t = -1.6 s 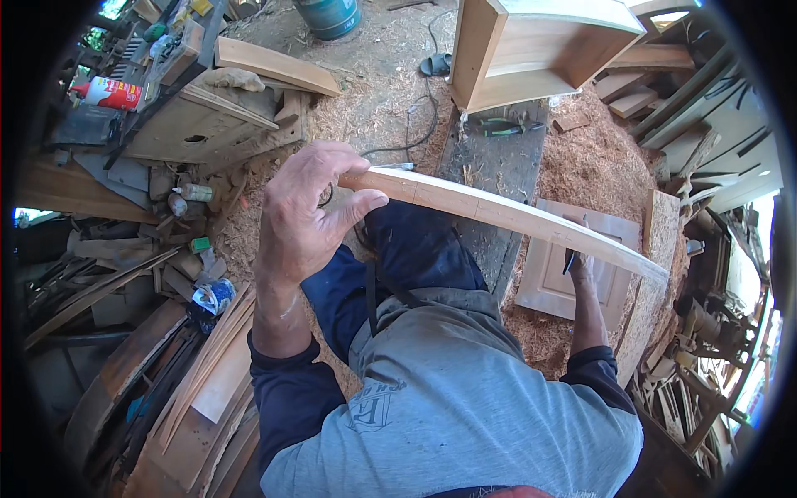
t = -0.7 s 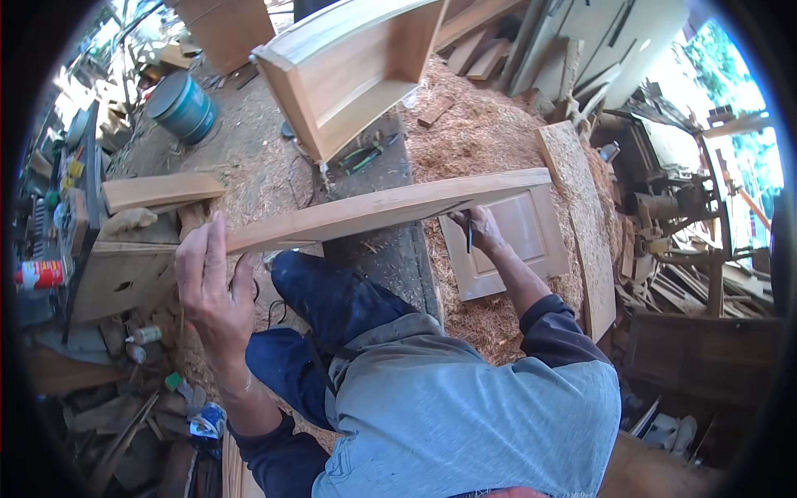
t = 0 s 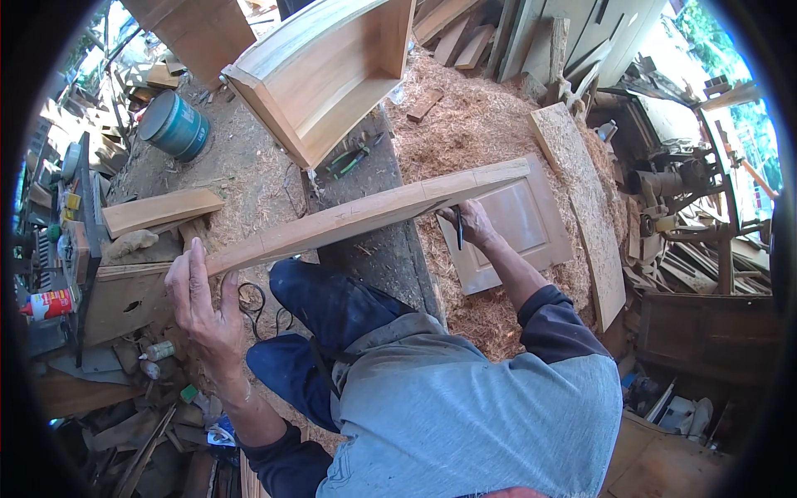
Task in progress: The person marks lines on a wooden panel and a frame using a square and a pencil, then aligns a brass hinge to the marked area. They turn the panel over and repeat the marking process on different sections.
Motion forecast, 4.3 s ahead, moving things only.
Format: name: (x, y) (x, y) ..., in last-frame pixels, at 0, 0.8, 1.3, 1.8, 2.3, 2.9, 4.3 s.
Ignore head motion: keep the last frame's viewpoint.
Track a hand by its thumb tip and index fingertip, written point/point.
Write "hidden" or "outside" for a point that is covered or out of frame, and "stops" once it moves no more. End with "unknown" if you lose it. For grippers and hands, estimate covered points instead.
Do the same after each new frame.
wooden raised-panel cabinet door: (371, 217) (347, 176) (343, 170) (347, 168) (351, 176) (349, 182) (347, 188)
dark pencil: (458, 230) (461, 206) (463, 202) (453, 207) (451, 212) (453, 212) (592, 188)
left hand: (230, 271)/(196, 238) (231, 196)/(200, 155) (234, 183)/(202, 145) (252, 189)/(202, 148) (275, 192)/(203, 161) (255, 202)/(204, 171) (240, 216)/(194, 188)
right hand: (438, 212)/(441, 199) (437, 190)/(441, 183) (438, 186)/(441, 182) (435, 193)/(441, 187) (433, 195)/(440, 186) (434, 197)/(441, 189) (563, 186)/(558, 170)

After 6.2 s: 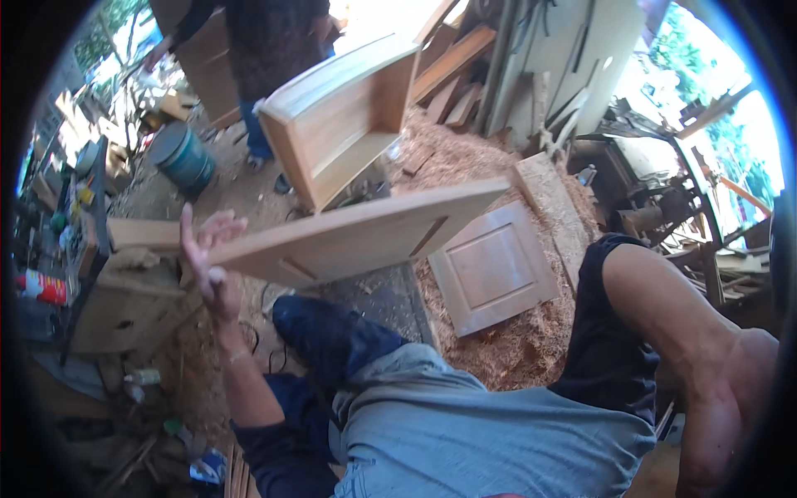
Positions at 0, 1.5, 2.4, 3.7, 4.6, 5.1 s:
wooden raised-panel cabinet door: (361, 239) (339, 250) (215, 367) (239, 397) (271, 417) (250, 403)
light wooden drawer: (339, 121) (339, 121) (339, 121) (229, 162) (213, 238) (210, 236)
left hand: (220, 276)/(197, 204) (267, 404)/(257, 403) (221, 389)/(203, 394) (253, 440)/(243, 441) (308, 458)/(285, 455) (270, 438)/(258, 439)

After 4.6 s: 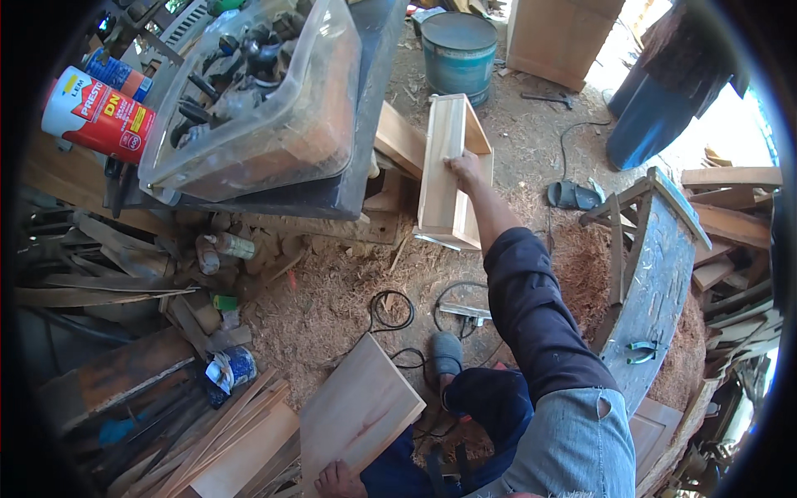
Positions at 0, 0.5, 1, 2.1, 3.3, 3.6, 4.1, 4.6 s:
wooden raised-panel cabinet door: (355, 411) (357, 405) (369, 396) (375, 391) (316, 410) (264, 402) (272, 410) (280, 411)
light wooden drawer: (453, 172) (457, 170) (461, 186) stops
black power cord: (391, 311) (391, 311) (391, 311) (391, 311) (391, 311) (391, 311) (413, 299) (436, 307)
left hand: (361, 478)/(340, 459) (353, 461)/(338, 453) (347, 443)/(332, 446) (405, 416)/(396, 417) (327, 431)/(324, 433) (280, 420)/(278, 421) (280, 427)/(280, 431) (280, 431)/(278, 437)
right hand: (440, 156)/(441, 149) (430, 158)/(440, 159) (535, 371)/(534, 359) (494, 472)/(491, 468) (492, 379)/(492, 369) (437, 346)/(433, 337) (362, 342)/(359, 333) (511, 304)/(511, 292)

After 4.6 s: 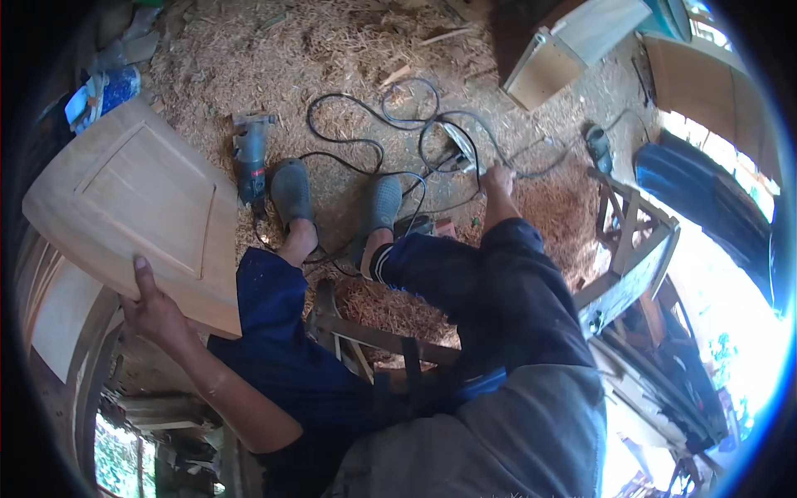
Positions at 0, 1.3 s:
wooden raised-panel cabinet door: (143, 209) (168, 226)
black power cord: (392, 118) (367, 149)
left hand: (138, 257)/(131, 265) (142, 236)/(128, 241)
right hand: (486, 171)/(490, 159) (460, 148)/(467, 153)

